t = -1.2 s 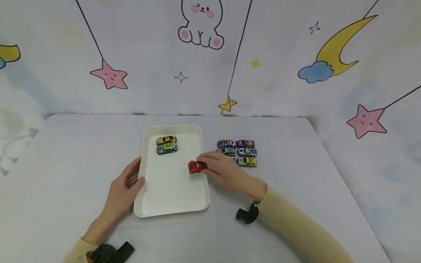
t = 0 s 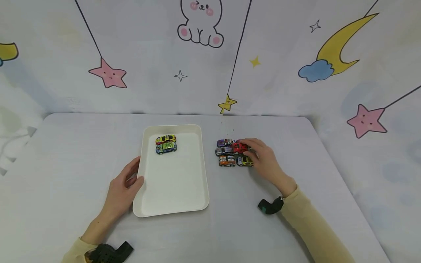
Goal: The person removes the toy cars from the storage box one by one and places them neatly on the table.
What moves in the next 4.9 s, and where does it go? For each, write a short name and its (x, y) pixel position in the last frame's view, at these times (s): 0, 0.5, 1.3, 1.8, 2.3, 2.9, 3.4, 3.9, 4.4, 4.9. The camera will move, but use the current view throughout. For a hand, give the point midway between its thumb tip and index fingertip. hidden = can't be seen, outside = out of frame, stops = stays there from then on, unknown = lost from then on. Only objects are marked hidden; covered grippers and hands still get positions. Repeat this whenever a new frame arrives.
red toy car: (241, 148) (256, 140) (263, 143) stops
right hand: (243, 147) (261, 140) (267, 142) (267, 143) (266, 143) (265, 143) (265, 140) (226, 141) (178, 142) (166, 146)

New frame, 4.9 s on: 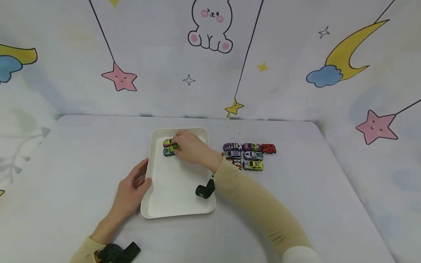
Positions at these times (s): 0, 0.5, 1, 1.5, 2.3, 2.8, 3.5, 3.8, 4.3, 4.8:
green and blue toy car: (173, 150) (174, 151) (175, 155) (176, 157) (178, 162) (181, 170) (187, 176) (189, 176) (199, 166) (225, 159)
right hand: (174, 148) (177, 150) (179, 152) (181, 156) (182, 164) (185, 171) (191, 177) (194, 176) (204, 167) (230, 161)

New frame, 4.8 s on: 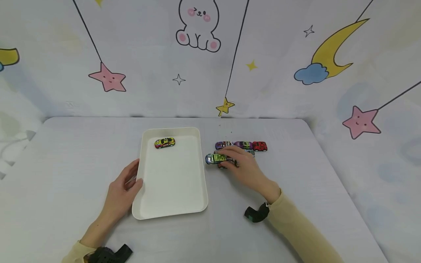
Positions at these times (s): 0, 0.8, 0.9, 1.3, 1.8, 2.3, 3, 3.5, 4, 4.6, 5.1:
green and blue toy car: (217, 158) (258, 153) (260, 153) stops
right hand: (222, 159) (264, 153) (266, 153) (270, 154) (271, 155) (271, 154) (270, 155) (269, 154) (269, 150) (212, 143) (173, 137)

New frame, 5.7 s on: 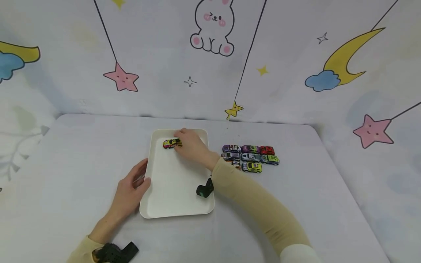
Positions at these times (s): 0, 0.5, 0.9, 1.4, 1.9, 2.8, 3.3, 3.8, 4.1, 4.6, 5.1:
yellow and red toy car: (173, 143) (173, 146) (174, 150) (175, 155) (177, 160) (187, 170) (193, 166) (213, 164) (231, 163) (253, 164) (266, 165)
right hand: (175, 142) (178, 147) (180, 150) (181, 157) (184, 163) (193, 172) (198, 168) (218, 166) (236, 166) (259, 166) (274, 165)

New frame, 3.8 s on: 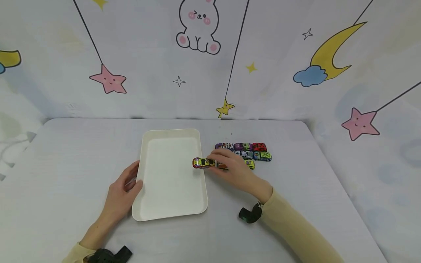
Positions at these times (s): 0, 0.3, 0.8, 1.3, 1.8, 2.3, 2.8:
yellow and red toy car: (205, 163) (223, 162) (245, 161) (259, 162) (264, 163) stops
right hand: (210, 165) (228, 164) (251, 163) (266, 162) (271, 163) stops

